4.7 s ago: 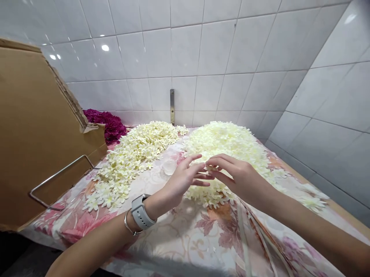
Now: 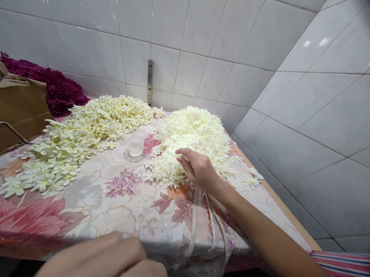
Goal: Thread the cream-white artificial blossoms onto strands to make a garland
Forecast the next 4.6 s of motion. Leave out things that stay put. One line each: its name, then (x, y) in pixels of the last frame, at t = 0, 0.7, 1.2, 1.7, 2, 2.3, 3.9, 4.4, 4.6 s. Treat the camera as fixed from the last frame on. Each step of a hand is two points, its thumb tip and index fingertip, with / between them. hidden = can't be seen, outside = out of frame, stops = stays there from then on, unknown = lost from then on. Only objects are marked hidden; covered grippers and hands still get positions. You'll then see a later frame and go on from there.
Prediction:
cream-white artificial blossom: hidden hidden hidden (175, 152) (185, 149) (181, 150) hidden (174, 147) (175, 146)
right hand: (179, 159)/(175, 156) (177, 158)/(176, 155) (186, 151)/(180, 144) (180, 158)/(170, 144) (187, 152)/(181, 149) (182, 156)/(177, 151) (126, 129)/(118, 125) (174, 152)/(168, 146) (176, 151)/(169, 145)

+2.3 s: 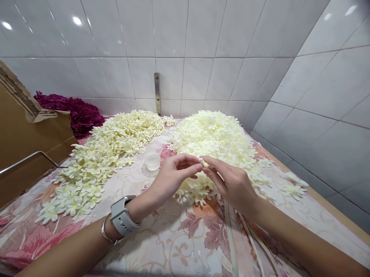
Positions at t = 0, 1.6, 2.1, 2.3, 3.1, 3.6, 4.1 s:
cream-white artificial blossom: (204, 163) hidden (195, 160) (196, 159) (194, 158) stops
right hand: (207, 170)/(200, 164) (151, 157)/(143, 153) (197, 166)/(190, 161) (198, 164)/(190, 158) (197, 159)/(198, 161) (207, 149)/(198, 143) (207, 149)/(202, 149)

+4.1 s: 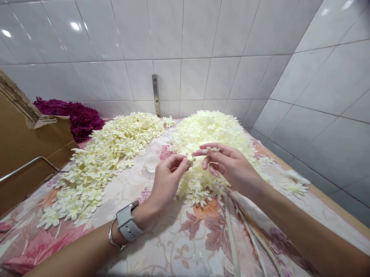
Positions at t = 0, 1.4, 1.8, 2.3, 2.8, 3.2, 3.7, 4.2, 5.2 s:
cream-white artificial blossom: (191, 160) (195, 161) (192, 161) (193, 163) (195, 162) (190, 161) (208, 179) (207, 177) (194, 162)
left hand: (191, 159)/(192, 162) (199, 166)/(196, 164) (193, 162)/(192, 163) (195, 163)/(194, 163) (196, 163)/(195, 164) (192, 160)/(192, 161) (204, 181)/(211, 184) (200, 179)/(207, 180) (193, 162)/(195, 163)
right hand: (205, 150)/(201, 150) (199, 161)/(199, 165) (202, 157)/(204, 153) (205, 156)/(206, 153) (201, 160)/(201, 163) (204, 152)/(202, 156) (205, 152)/(199, 153) (203, 155)/(203, 154) (204, 154)/(200, 149)

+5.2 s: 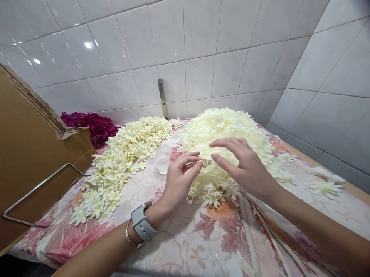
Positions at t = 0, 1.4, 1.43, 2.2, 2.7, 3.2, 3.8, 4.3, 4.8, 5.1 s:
right hand: (213, 154)/(210, 148) (209, 162)/(209, 167) (210, 162)/(209, 166) (211, 161)/(211, 168) (217, 150)/(218, 153) (214, 153)/(216, 151) (214, 152)/(227, 156) (217, 148)/(223, 153) (221, 145)/(224, 147) (208, 165)/(207, 166)

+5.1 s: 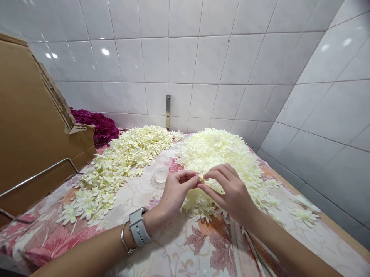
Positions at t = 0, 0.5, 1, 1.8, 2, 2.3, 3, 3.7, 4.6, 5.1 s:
left hand: (203, 177)/(203, 177) (209, 180)/(205, 177) (203, 176)/(201, 177) (203, 176)/(203, 179) (199, 176)/(200, 180) (209, 179)/(206, 175) (203, 175)/(201, 173) (201, 172)/(196, 173) (201, 173)/(198, 174) (208, 181)/(204, 177)
right hand: (206, 179)/(206, 179) (206, 176)/(207, 180) (205, 179)/(203, 179) (205, 181)/(203, 182) (204, 181)/(204, 182) (206, 180)/(203, 179) (208, 177)/(212, 186) (210, 173)/(207, 172) (215, 167)/(221, 175) (204, 182)/(202, 188)

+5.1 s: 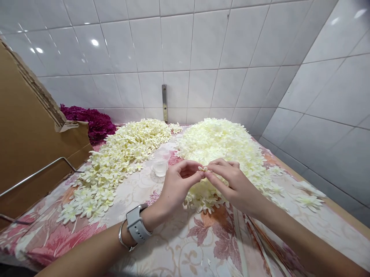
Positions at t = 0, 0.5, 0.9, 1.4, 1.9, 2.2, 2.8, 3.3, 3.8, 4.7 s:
cream-white artificial blossom: (203, 169) (210, 171) (209, 173) (201, 168) (207, 168) (211, 169) (204, 166) (201, 167) (203, 170) (204, 169)
left hand: (208, 173)/(205, 169) (213, 175)/(209, 175) (212, 173)/(207, 173) (205, 170)/(202, 171) (207, 173)/(207, 166) (209, 171)/(209, 172) (203, 164)/(201, 167) (202, 165)/(200, 168) (205, 168)/(203, 172) (205, 166)/(204, 171)
right hand: (205, 174)/(203, 180) (207, 171)/(215, 187) (209, 168)/(216, 183) (216, 156)/(219, 161) (210, 169)/(208, 173) (209, 171)/(206, 178) (209, 164)/(211, 175) (219, 154)/(217, 164) (226, 139)/(230, 155) (215, 145)/(216, 147)

